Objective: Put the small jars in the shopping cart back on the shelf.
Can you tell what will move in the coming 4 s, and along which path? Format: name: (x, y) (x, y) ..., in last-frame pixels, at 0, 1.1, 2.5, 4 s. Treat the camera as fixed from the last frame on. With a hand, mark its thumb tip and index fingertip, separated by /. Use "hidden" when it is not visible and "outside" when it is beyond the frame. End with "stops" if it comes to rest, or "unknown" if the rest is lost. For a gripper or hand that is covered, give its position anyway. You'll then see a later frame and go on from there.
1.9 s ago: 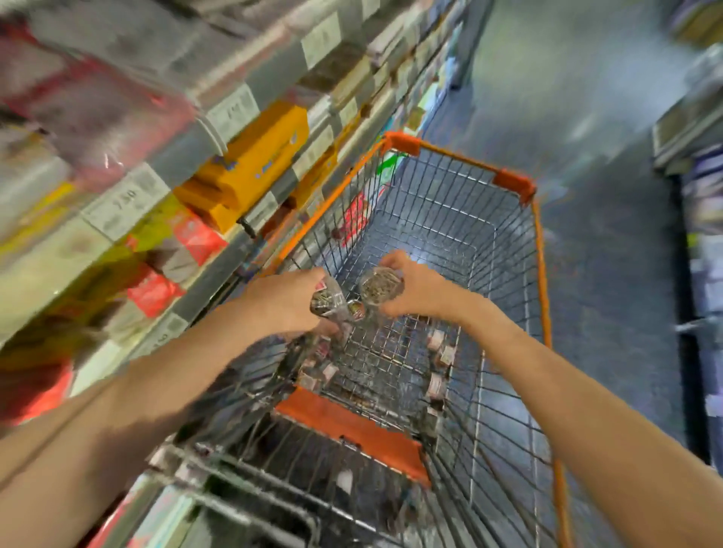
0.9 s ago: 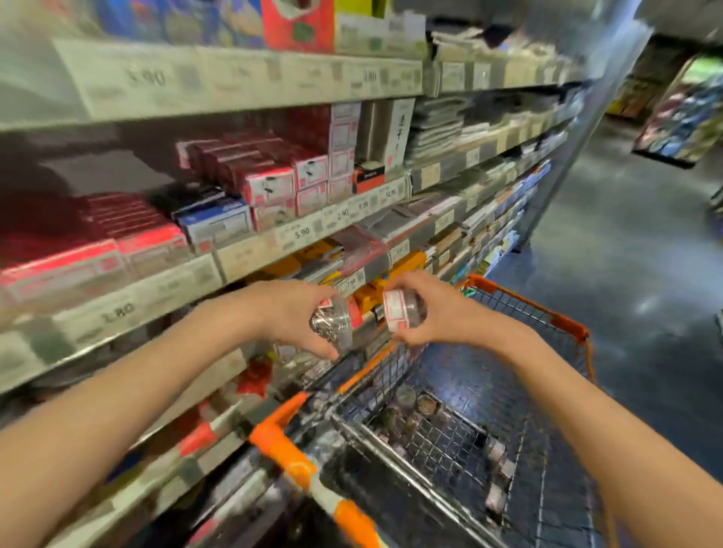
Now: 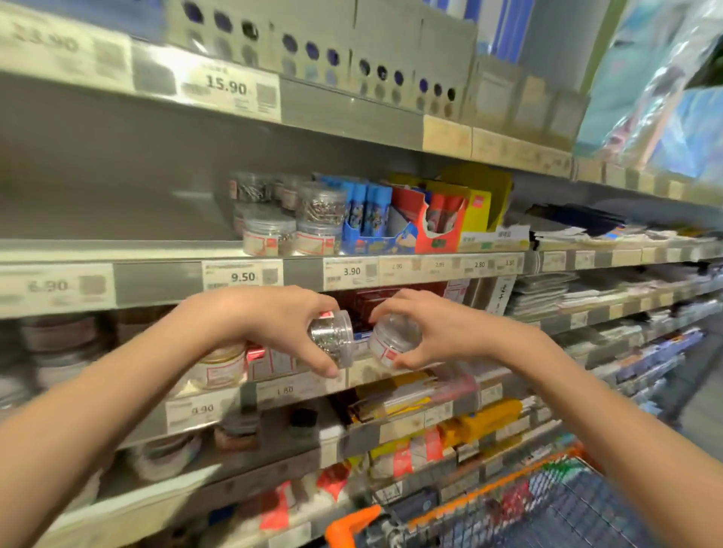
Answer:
small clear jar of silver clips: (394, 339) (219, 211) (186, 213) (192, 188)
small clear jar of silver clips: (332, 338) (126, 197) (117, 200) (115, 218)
small clear jar of silver clips: hidden (25, 209) (30, 211) (1, 184)
left hand: (339, 373)/(340, 324) (144, 237)/(128, 199) (138, 219)/(142, 188) (79, 212)/(89, 173)
right hand: (388, 364)/(363, 319) (209, 240)/(173, 170) (166, 226)/(156, 192) (190, 202)/(168, 163)

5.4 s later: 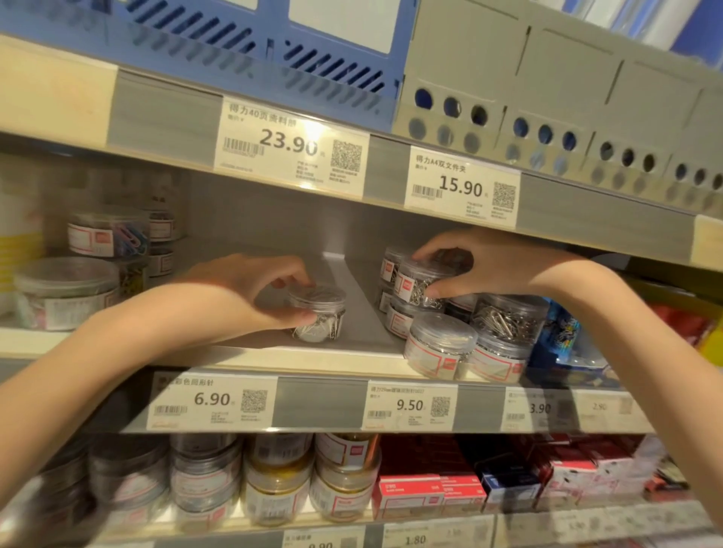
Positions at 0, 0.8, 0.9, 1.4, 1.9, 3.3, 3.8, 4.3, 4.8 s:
small clear jar of silver clips: (316, 313) (319, 307) (320, 307) (430, 297) (450, 306) stops
left hand: (323, 323)/(326, 287) (344, 328)/(356, 277) (346, 326)/(357, 277) (457, 305)/(464, 251) (471, 318)/(458, 266) (331, 280)/(344, 263) (151, 300)/(174, 291) (132, 302)/(149, 319) (140, 305)/(149, 334)
right hand: (427, 292)/(411, 260) (463, 268)/(444, 252) (470, 275)/(453, 264) (470, 273)/(453, 273) (473, 273)/(452, 270) (410, 257)/(390, 242) (250, 292)/(213, 263) (246, 306)/(190, 272) (233, 306)/(204, 273)

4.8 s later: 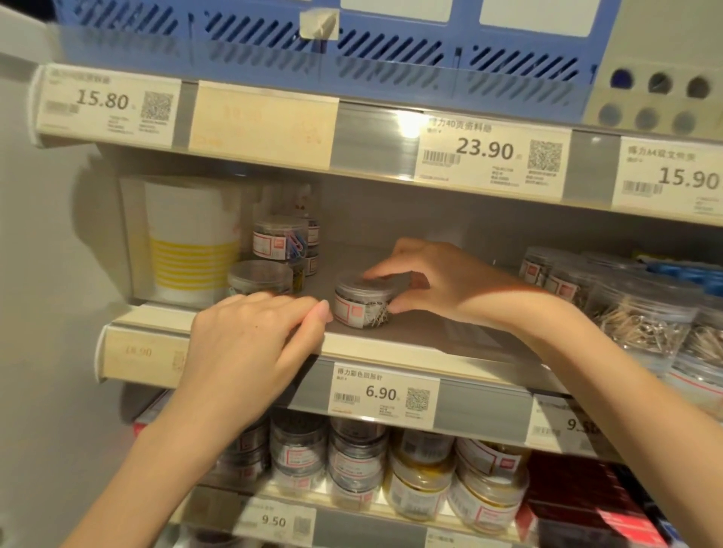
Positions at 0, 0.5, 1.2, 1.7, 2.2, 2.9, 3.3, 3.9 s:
small clear jar of silver clips: (363, 301) (368, 298) (387, 300) (457, 295) (492, 296) stops
left hand: (322, 304)/(320, 329) (320, 306)/(323, 332) (389, 302)/(406, 275) (474, 310)/(489, 283) (498, 305)/(511, 275) (510, 311)/(528, 282) (538, 321)/(527, 272) outside
right hand: (381, 306)/(355, 275) (367, 297)/(368, 279) (456, 309)/(434, 255) (571, 289)/(549, 259) (580, 309)/(555, 268) (571, 310)/(554, 266) (612, 334)/(610, 262) outside

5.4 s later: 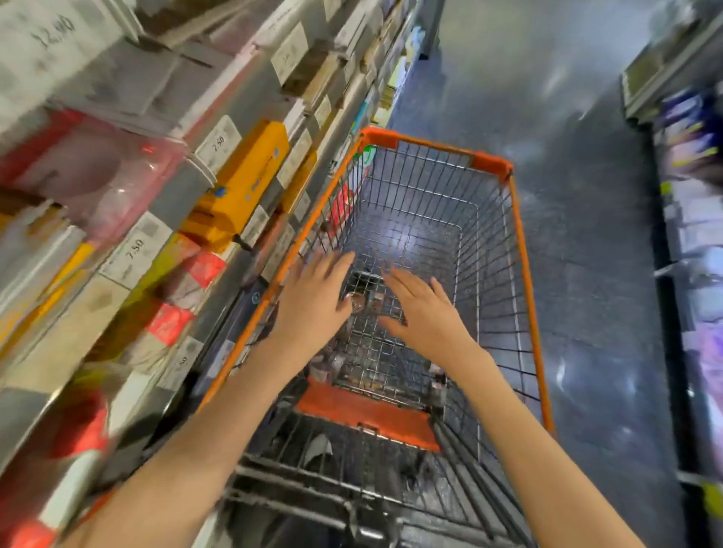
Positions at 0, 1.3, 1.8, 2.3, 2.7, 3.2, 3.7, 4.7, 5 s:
small clear jar of silver pins: hidden (376, 305) (369, 340) (351, 355) (336, 361) (322, 363) (329, 365) hidden hidden
left hand: (349, 290)/(349, 245) (346, 337)/(342, 310) (347, 356)/(351, 319) (348, 375)/(350, 342) (334, 377)/(332, 347) (329, 376)/(320, 348) (338, 375)/(326, 352) (352, 386)/(348, 348) (352, 385)/(346, 350)
right hand: (379, 311)/(385, 265) (371, 315)/(379, 293) (364, 351)/(371, 331) (343, 367)/(349, 333) (349, 366)/(349, 342) (333, 376)/(341, 355) (345, 379)/(351, 357) stops

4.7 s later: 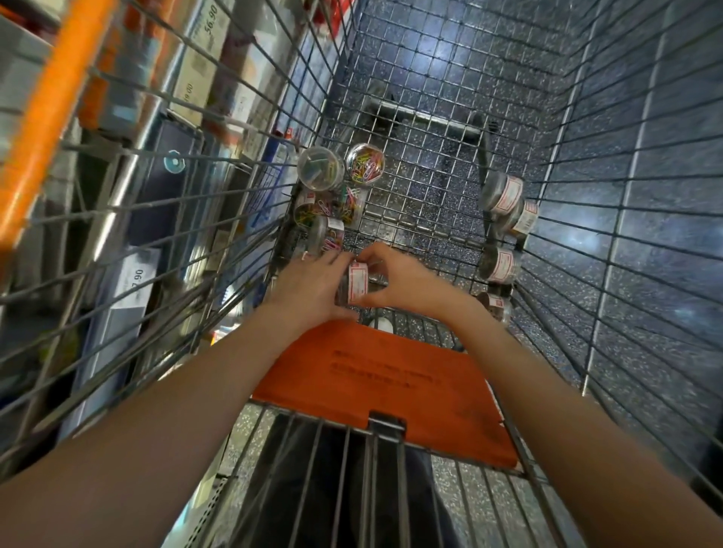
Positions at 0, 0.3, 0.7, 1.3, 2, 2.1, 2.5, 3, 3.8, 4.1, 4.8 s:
small clear jar of silver pins: (355, 282) (351, 283) (324, 276) (319, 275) (361, 259) (377, 242) (481, 124) hidden hidden hidden hidden
small clear jar of colored pins: hidden hidden (350, 271) (344, 269) (413, 239) (441, 220) outside hidden hidden hidden hidden
left hand: (362, 315)/(356, 247) (363, 314)/(353, 251) (335, 301)/(316, 250) (328, 295)/(307, 245) (376, 295)/(343, 238) (392, 288)/(359, 209) (484, 250)/(401, 66) unknown
right hand: (355, 302)/(356, 258) (355, 306)/(356, 264) (357, 296)/(357, 250) (341, 284)/(340, 261) (413, 269)/(416, 228) (444, 264)/(442, 210) outside unknown

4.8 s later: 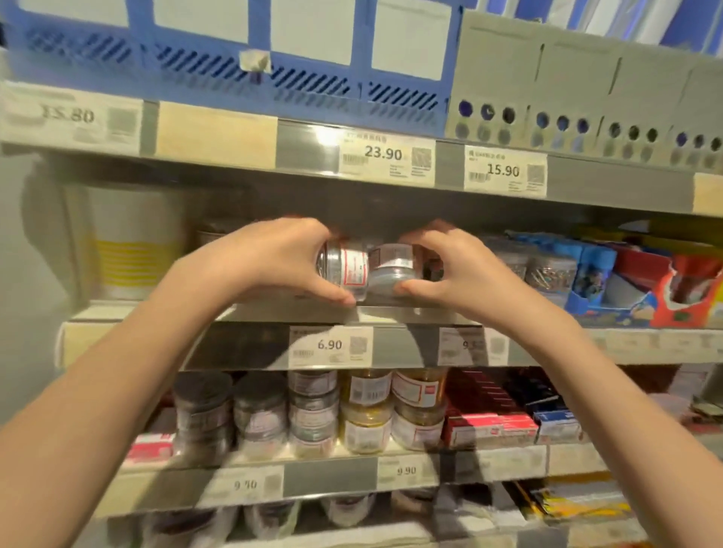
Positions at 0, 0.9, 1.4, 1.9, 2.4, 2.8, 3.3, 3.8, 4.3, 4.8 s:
small clear jar of silver pins: hidden (308, 280) (312, 270) (310, 267) (310, 265) (321, 265) stops
small clear jar of silver pins: (345, 267) (338, 282) (341, 278) (341, 270) (364, 260) (409, 274) (418, 276) (412, 275) (411, 290) (410, 282)
small clear jar of colored pins: (394, 269) (370, 267) (384, 270) (371, 259) (370, 261) (370, 263) (361, 263) (338, 271) stops
left hand: (361, 306)/(329, 258) (355, 303)/(334, 256) (356, 275)/(356, 253) (342, 284)/(343, 252) (345, 286)/(339, 262) (382, 259)/(391, 233) (367, 267)/(385, 258) (341, 258)/(337, 250) (406, 293)/(408, 271) (411, 281)/(403, 262)
right hand: (390, 282)/(393, 240) (367, 266)/(356, 238) (371, 278)/(352, 241) (343, 290)/(329, 247) (364, 281)/(353, 235) (408, 289)/(379, 242) (415, 287)/(385, 257) (409, 293)/(414, 250) (414, 293)/(417, 260) (447, 284)/(431, 238)

